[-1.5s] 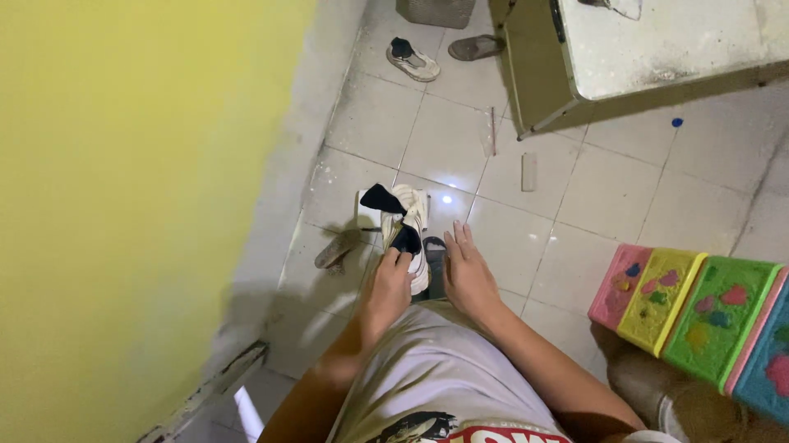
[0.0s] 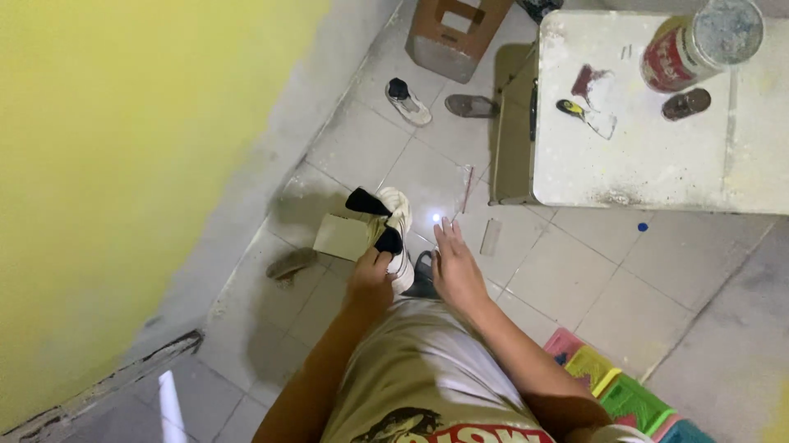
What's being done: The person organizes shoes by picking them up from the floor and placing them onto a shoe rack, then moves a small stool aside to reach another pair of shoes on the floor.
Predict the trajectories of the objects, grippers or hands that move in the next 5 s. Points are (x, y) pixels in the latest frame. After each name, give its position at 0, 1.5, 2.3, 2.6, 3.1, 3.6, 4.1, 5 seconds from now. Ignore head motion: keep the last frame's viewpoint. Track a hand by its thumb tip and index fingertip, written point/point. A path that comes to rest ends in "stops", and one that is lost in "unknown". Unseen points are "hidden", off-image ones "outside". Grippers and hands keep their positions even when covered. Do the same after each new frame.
white sneaker with black sock sticking out: (391, 236) (392, 81) (379, 87) (376, 94) (382, 101) (382, 106) (381, 109) (384, 113)
left hand: (393, 277)/(392, 261) (397, 121)/(395, 113) (382, 114)/(382, 108) (379, 122)/(380, 116) (383, 126)/(385, 117) (386, 131)/(389, 120) (383, 134)/(384, 124) (381, 132)/(384, 127)
right hand: (438, 258)/(440, 229) (433, 94)/(435, 72) (400, 101)/(402, 84) (395, 114)/(398, 101) (398, 117)/(400, 103) (389, 106)/(389, 90) (393, 105)/(395, 99) (413, 117)/(420, 119)

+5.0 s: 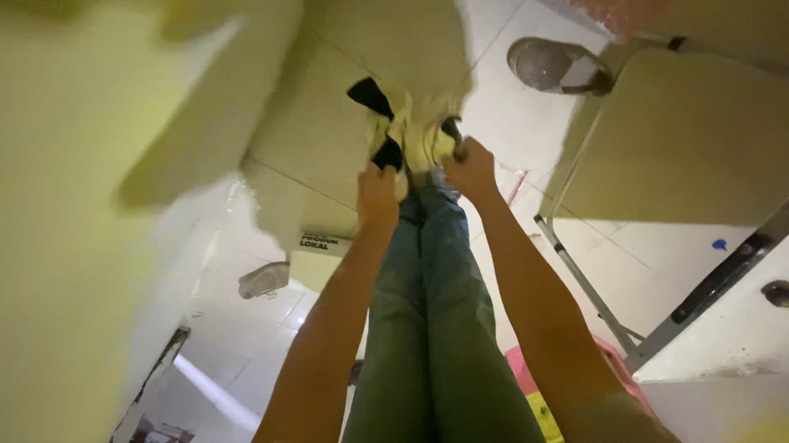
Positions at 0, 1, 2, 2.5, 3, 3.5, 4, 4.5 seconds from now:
white sneaker with black sock sticking out: (388, 139) (393, 274) outside outside hidden hidden hidden outside
white sneaker with black lining: (434, 143) (465, 296) outside outside hidden hidden outside outside
left hand: (384, 190)/(389, 173) (414, 326)/(412, 312) outside outside outside outside outside outside
right hand: (446, 159)/(458, 160) (433, 344)/(447, 330) outside outside outside outside outside outside

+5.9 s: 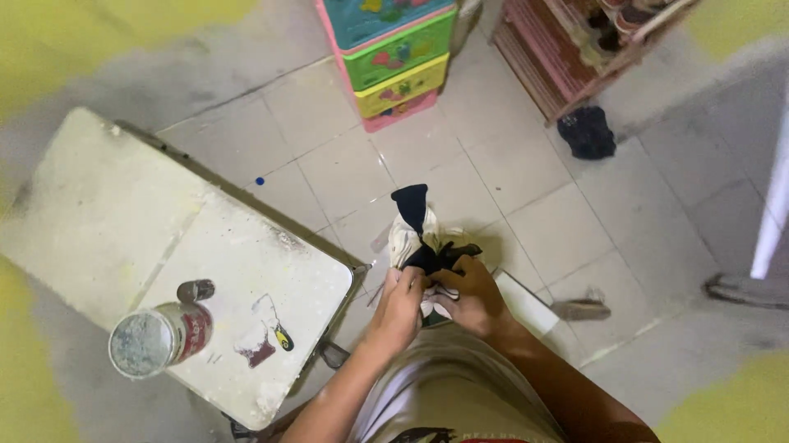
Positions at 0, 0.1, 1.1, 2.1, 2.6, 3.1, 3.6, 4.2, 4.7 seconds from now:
white sneaker with black sock sticking out: (413, 246) (413, 244) (486, 153) (473, 56) (497, 38) outside outside outside outside
white sneaker with black lining: (457, 253) (457, 254) (539, 163) (509, 93) (531, 62) (571, 25) (580, 22) (550, 20) (554, 15)
left hand: (411, 297)/(424, 280) (408, 294)/(424, 278) (483, 200)/(486, 189) (463, 98)/(468, 88) (478, 79)/(481, 66) (503, 24)/(517, 16) (526, 13)/(535, 6) (505, 12)/(510, 11) (512, 6)/(516, 6)
right hand: (432, 296)/(430, 278) (433, 296)/(431, 273) (500, 201)/(504, 185) (475, 129)/(493, 120) (481, 83)/(503, 87) (522, 49)/(539, 54) (534, 44)/(544, 44) (510, 45)/(517, 40) (520, 36)/(526, 31)

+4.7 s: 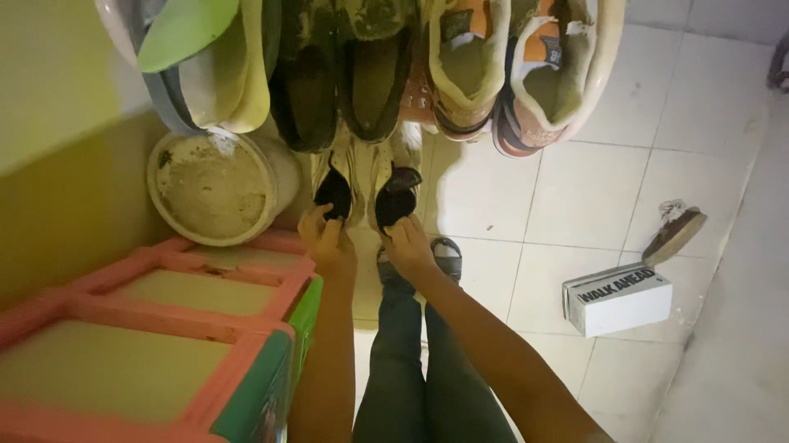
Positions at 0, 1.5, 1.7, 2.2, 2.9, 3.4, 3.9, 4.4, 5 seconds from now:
white sneaker with black sock sticking out: (337, 178) hidden hidden hidden (339, 135) stops
white sneaker with black lining: (397, 178) hidden hidden hidden (387, 131) stops
left hand: (335, 221)/(341, 220) (340, 149)/(334, 134) (342, 132)/(333, 114) (347, 173)/(329, 153) (401, 315)/(385, 286) (458, 428)/(443, 384) outside outside outside
right hand: (386, 232)/(389, 229) (376, 143)/(372, 124) (375, 136)/(371, 113) (387, 192)/(379, 159) (427, 326)/(433, 281) outside/(511, 418) outside outside outside

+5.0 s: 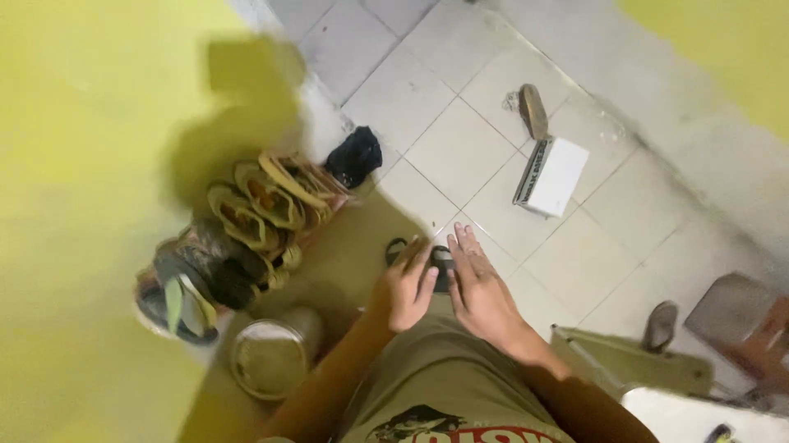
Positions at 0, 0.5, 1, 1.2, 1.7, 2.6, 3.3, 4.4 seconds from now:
left hand: (432, 269)/(428, 241) (446, 281)/(455, 252) (512, 279)/(527, 255) (531, 274)/(545, 251) (566, 272)/(578, 252) (649, 235)/(663, 233) (739, 306)/(755, 306) outside
right hand: (453, 275)/(453, 238) (465, 289)/(489, 258) (509, 290)/(545, 262) (538, 286)/(573, 261) (580, 292)/(628, 274) (645, 261)/(694, 275) (742, 332)/(780, 352) outside

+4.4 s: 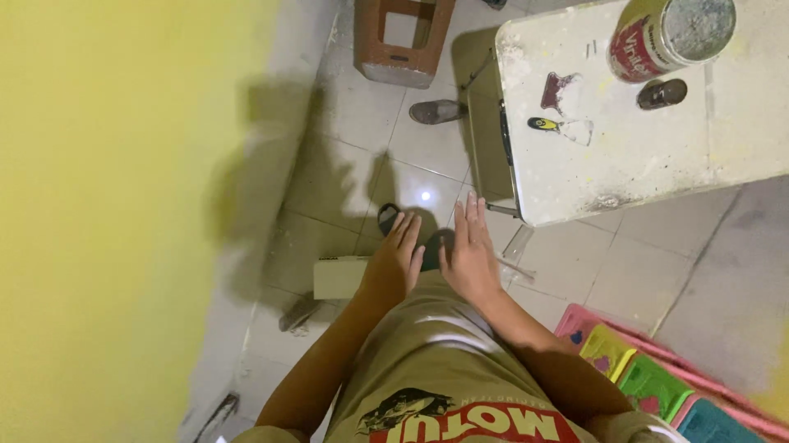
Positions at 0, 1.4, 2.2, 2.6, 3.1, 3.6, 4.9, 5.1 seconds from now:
brown plastic stool: (402, 33) (402, 33) (406, 63) (407, 50) (390, 66) (372, 91) (380, 117) (376, 117)
left hand: (422, 250)/(416, 217) (392, 70)/(390, 44) (388, 81)/(385, 59) (385, 78)/(380, 54) (367, 76)/(350, 61) (317, 92)/(302, 90) (330, 96)/(318, 87) (334, 91)/(320, 82)
right hand: (444, 243)/(460, 205) (405, 72)/(421, 43) (405, 67)/(405, 56) (387, 72)/(398, 50) (384, 56)/(402, 38) (405, 67)/(419, 55) (414, 113)/(444, 98) (415, 107)/(443, 89)

